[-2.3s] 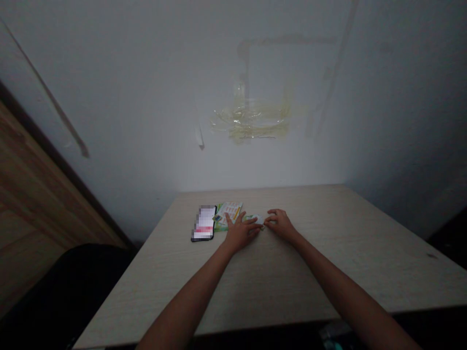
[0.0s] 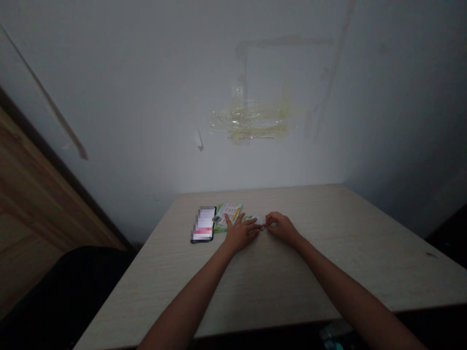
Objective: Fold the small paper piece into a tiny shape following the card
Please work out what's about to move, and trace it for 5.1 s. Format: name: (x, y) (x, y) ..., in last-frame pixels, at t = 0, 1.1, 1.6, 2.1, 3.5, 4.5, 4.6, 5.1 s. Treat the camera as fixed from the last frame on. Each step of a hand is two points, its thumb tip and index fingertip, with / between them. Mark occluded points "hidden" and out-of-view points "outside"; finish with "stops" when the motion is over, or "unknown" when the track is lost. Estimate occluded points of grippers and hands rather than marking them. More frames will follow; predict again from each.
left hand: (259, 232)/(263, 227) (259, 232)/(263, 227) (257, 231)/(260, 227) (254, 231)/(256, 227) (251, 228)/(253, 225) (253, 229)/(254, 222) (253, 229)/(254, 222) (250, 226)/(252, 224)

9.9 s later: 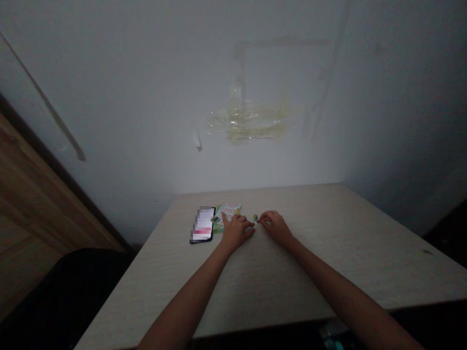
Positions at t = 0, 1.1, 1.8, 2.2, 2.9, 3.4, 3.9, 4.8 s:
right hand: (263, 221)/(260, 221) (263, 219)/(260, 218) (265, 218)/(266, 214) (260, 221)/(261, 217) (259, 223)/(260, 221) (260, 228)/(261, 226) stops

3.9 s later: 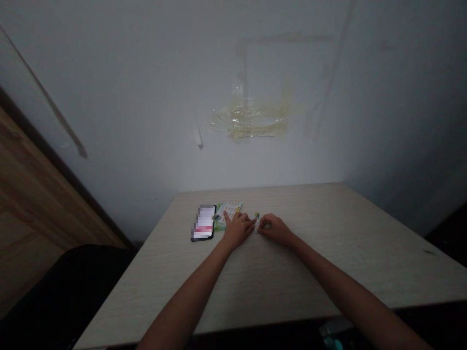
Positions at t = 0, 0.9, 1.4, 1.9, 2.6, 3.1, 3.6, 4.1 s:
right hand: (261, 231)/(261, 228) (261, 228)/(262, 226) (260, 232)/(262, 230) (263, 224)/(267, 223) (262, 226)/(264, 225) (263, 219)/(265, 219) (265, 215)/(265, 215) (267, 215)/(267, 212)

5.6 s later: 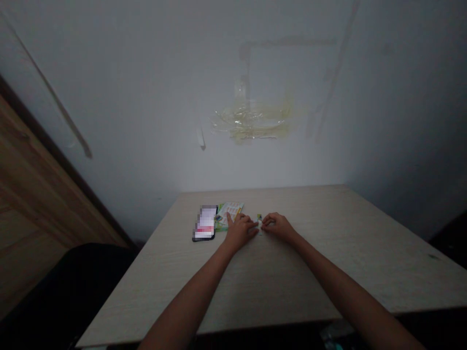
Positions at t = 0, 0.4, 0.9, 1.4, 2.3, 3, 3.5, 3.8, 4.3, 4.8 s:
right hand: (264, 227)/(264, 224) (264, 232)/(264, 229) (264, 236)/(264, 232) (263, 232)/(264, 227) (263, 223)/(264, 221) (264, 220)/(265, 218) (267, 218)/(265, 215) (268, 217)/(266, 214) (265, 222)/(264, 218) (264, 223)/(264, 221)

